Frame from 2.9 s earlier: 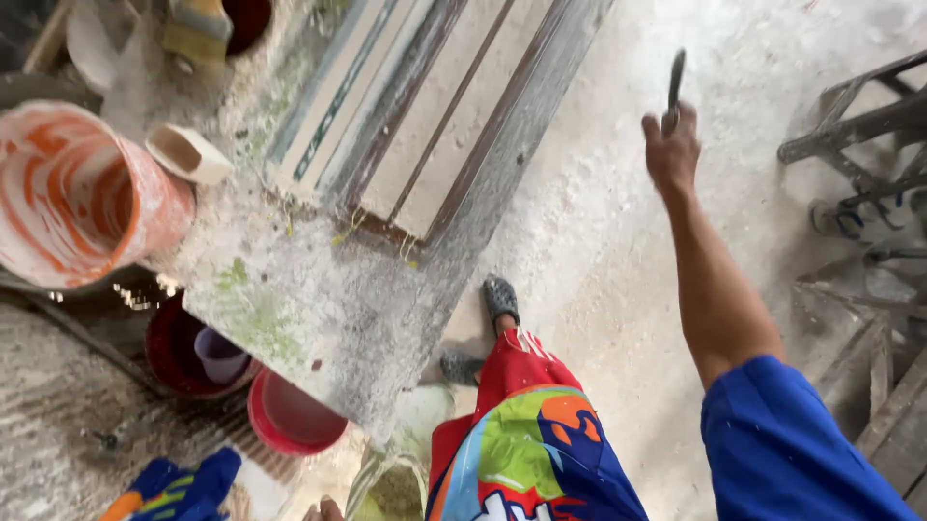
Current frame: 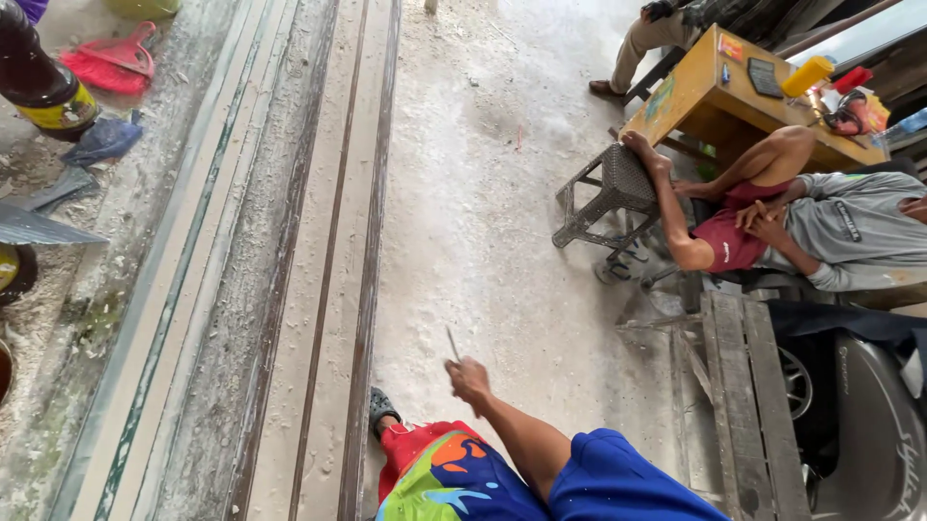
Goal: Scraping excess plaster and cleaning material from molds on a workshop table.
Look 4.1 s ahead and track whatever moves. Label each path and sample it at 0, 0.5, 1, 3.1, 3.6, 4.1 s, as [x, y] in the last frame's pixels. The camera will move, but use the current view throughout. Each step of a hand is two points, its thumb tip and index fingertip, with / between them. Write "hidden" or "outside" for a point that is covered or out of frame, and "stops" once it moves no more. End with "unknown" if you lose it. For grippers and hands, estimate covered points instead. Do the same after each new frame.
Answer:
red-handled metal scraper: [459, 363] [503, 405] [469, 387] [260, 239] [267, 203] [265, 263]
right hand: [446, 361]/[452, 378] [490, 405]/[497, 427] [457, 389]/[462, 403] [240, 228]/[251, 247] [247, 197]/[253, 214] [255, 250]/[252, 263]

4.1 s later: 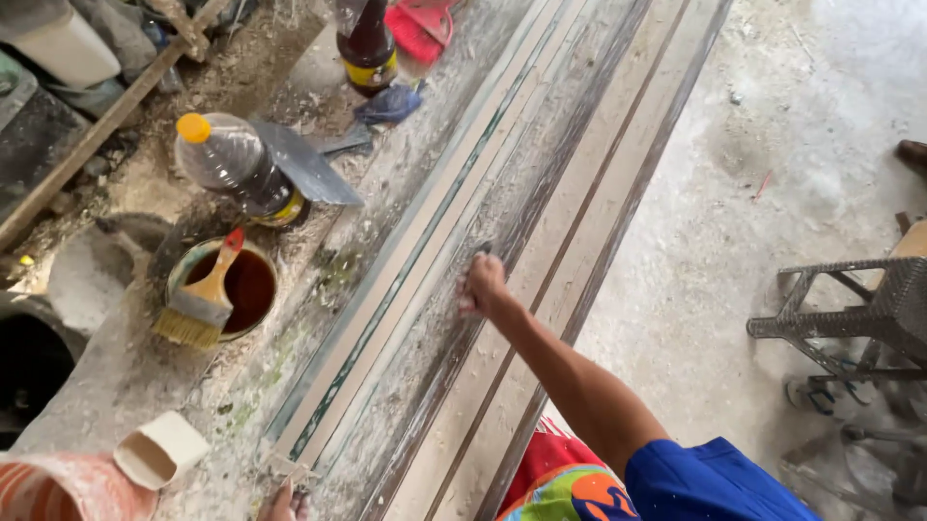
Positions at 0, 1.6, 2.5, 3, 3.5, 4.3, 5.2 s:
red-handled metal scraper: [479, 269] [487, 238] [530, 159] [586, 60] outside outside outside
left hand: [286, 471]/[296, 476] [270, 506]/outside [487, 186]/[453, 172] [485, 194]/[451, 182] [553, 51]/[520, 39] outside outside
right hand: [476, 252]/[469, 265] [478, 236]/[472, 255] [534, 156]/[538, 140] [571, 86]/[569, 102] outside outside outside

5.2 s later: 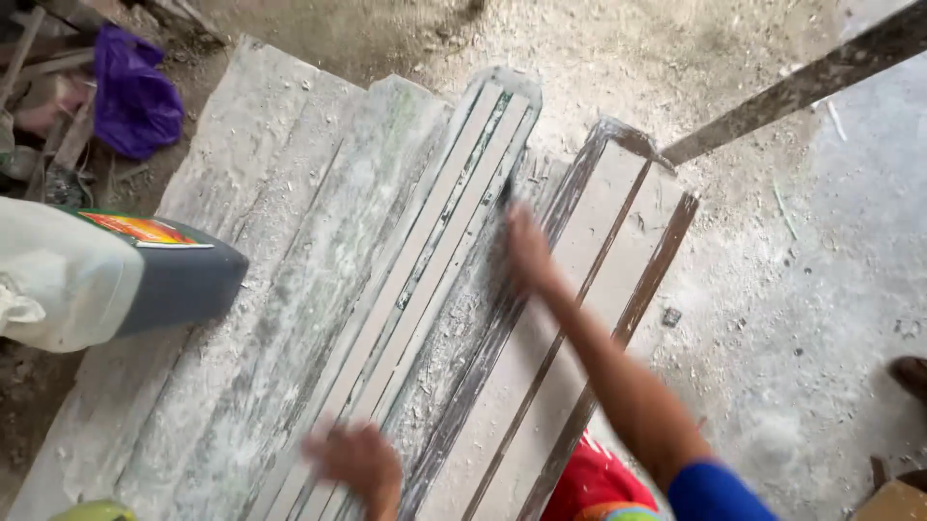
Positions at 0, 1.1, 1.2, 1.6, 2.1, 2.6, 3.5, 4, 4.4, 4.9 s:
red-handled metal scraper: [508, 217] [388, 516] [387, 510] [486, 304] [550, 146] [507, 262] [472, 320] [449, 356] [493, 294] [523, 232]
left hand: [367, 427]/[322, 424] [348, 490]/[313, 428] [346, 489]/[314, 425] [343, 504]/[316, 430] [341, 501]/[317, 427] [330, 500]/[306, 426] stops
right hand: [521, 198]/[513, 200] outside/[399, 488] outside/[395, 493] [474, 291]/[481, 284] [531, 150]/[534, 162] [493, 261]/[496, 261] [467, 316]/[475, 302] [442, 348]/[438, 357] [491, 265]/[494, 265] [516, 232]/[519, 239]

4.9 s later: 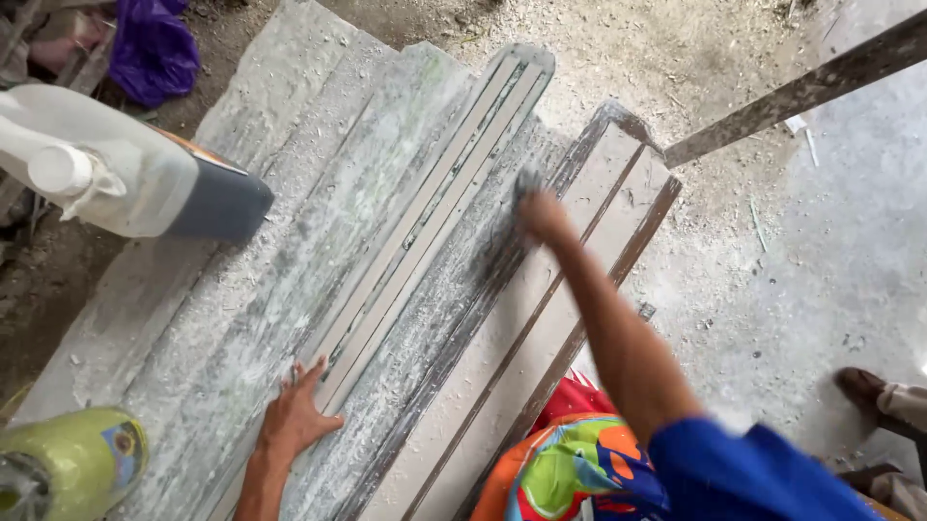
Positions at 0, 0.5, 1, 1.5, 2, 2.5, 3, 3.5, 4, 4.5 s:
red-handled metal scraper: [527, 200] [491, 208] [512, 232] [545, 170] [495, 196] [477, 287] [588, 197] [596, 179] [447, 297] outside
left hand: [336, 422]/[317, 354] [334, 425]/[316, 358] [336, 426]/[317, 361] [335, 419]/[318, 354] [336, 422]/[318, 357] [335, 420]/[317, 354] [348, 418]/[320, 360] [367, 405]/[323, 378] outside outside
right hand: [521, 199]/[523, 207] [483, 223]/[491, 214] [503, 235]/[514, 223] [527, 187]/[534, 185] [494, 203]/[511, 179] [484, 276]/[498, 247] [573, 198]/[567, 192] [574, 187]/[580, 179] [456, 301]/[434, 300] outside

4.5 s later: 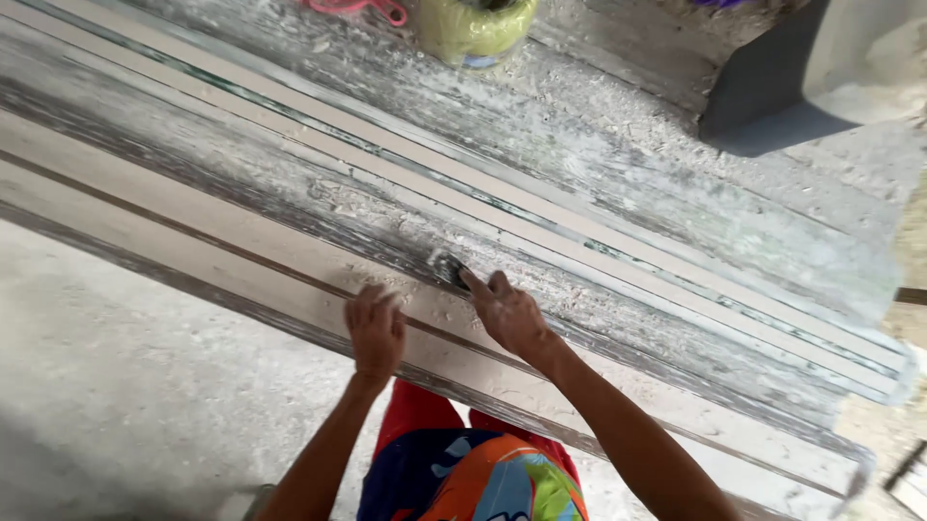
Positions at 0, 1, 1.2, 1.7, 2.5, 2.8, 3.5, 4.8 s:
red-handled metal scraper: [468, 281] [364, 196] [454, 250] [274, 171] [240, 177] [167, 115] outside outside
left hand: [406, 309]/[396, 307] [351, 270]/[310, 258] [346, 270]/[308, 258] [312, 271]/[279, 256] [125, 209]/[92, 199] [125, 203]/[90, 195] outside outside
right hand: [484, 303]/[469, 269] [386, 213]/[380, 202] [456, 261]/[448, 244] [290, 184]/[277, 168] [218, 180]/[240, 156] [153, 118]/[180, 107] outside outside

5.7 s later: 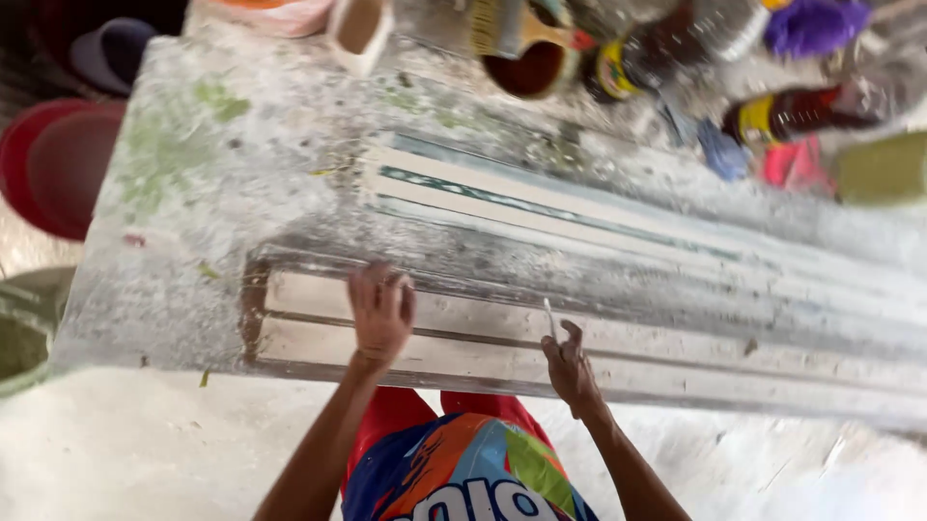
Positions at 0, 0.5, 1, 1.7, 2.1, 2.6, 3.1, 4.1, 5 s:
red-handled metal scraper: [555, 333] [630, 346] [632, 182] [637, 200] [681, 211] [860, 254] [874, 256] [926, 277] outside
left hand: [408, 281]/[398, 276] [470, 274]/[456, 253] [474, 258]/[451, 223] [474, 261]/[455, 226] [481, 259]/[462, 227] [650, 278]/[642, 247] [739, 264]/[707, 224] [894, 282]/[880, 258] outside
right hand: [547, 343]/[566, 333] [631, 346]/[627, 337] [602, 188]/[583, 178] [610, 197]/[602, 195] [666, 210]/[665, 207] [818, 248]/[817, 248] [848, 258]/[842, 253] [917, 274]/[917, 275] outside

